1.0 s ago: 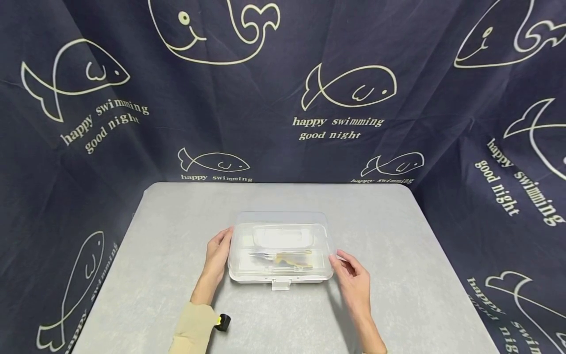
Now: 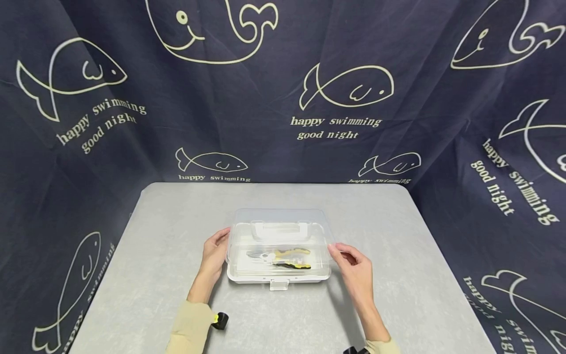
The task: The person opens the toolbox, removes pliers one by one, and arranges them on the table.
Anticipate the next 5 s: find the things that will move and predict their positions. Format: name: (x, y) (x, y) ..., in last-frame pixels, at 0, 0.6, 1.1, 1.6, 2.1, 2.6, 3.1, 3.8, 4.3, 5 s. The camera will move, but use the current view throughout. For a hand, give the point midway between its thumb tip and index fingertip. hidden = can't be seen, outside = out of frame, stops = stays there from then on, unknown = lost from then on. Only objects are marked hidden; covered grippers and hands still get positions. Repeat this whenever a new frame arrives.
right hand: (338, 248) (337, 243) (337, 240) (337, 237) (336, 243) (334, 240) (336, 238) (335, 229) (335, 216) (336, 213)

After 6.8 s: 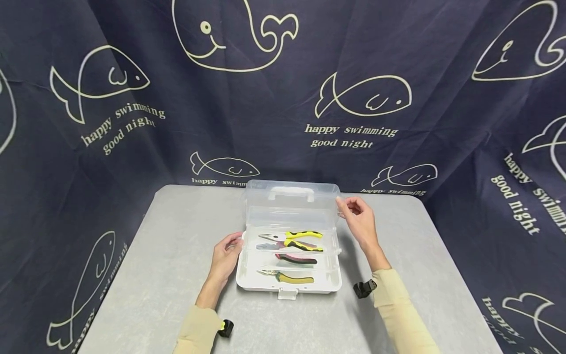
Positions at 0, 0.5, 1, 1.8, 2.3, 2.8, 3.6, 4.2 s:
right hand: (347, 204) (346, 199) (345, 198) (341, 201) (342, 202) (340, 203) (338, 206) (335, 210)

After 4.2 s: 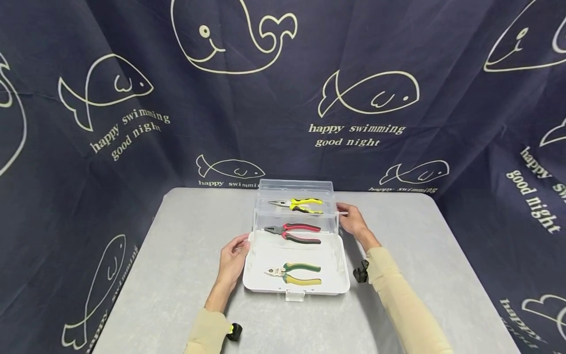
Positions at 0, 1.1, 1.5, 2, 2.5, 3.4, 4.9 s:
right hand: (342, 210) (345, 207) (346, 202) (343, 195) (336, 191) (311, 197) (299, 205)

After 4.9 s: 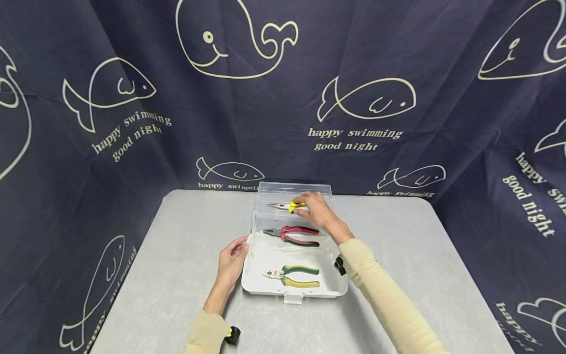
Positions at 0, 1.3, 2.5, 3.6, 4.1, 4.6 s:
yellow and black needle-nose pliers: (294, 206) (294, 209) (297, 207) (314, 199) (323, 194) (332, 189)
right hand: (298, 207) (295, 210) (299, 210) (316, 201) (326, 193) (339, 186)

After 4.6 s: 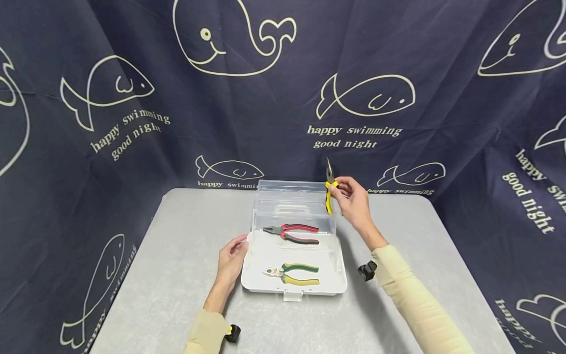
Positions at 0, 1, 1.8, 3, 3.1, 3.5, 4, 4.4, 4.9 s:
yellow and black needle-nose pliers: (332, 187) (340, 200) (349, 219) (368, 247) (368, 248) (367, 247) (362, 249) (369, 251) (368, 251)
right hand: (338, 184) (356, 196) (366, 214) (376, 240) (377, 241) (376, 242) (372, 244) (375, 247) (377, 246)

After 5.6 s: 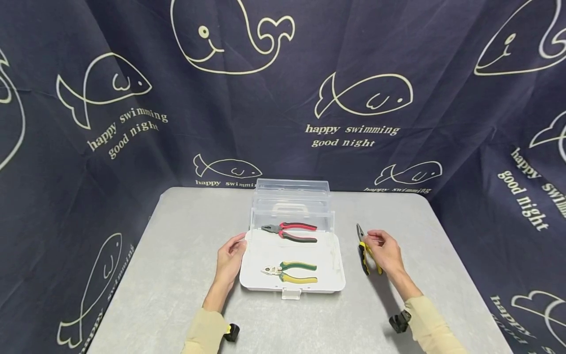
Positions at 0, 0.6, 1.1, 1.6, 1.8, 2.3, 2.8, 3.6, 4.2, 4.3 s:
right hand: (372, 236) (363, 227) (355, 223) (341, 222) (336, 222) (322, 222) (310, 224) (297, 227) (291, 232) (291, 231)

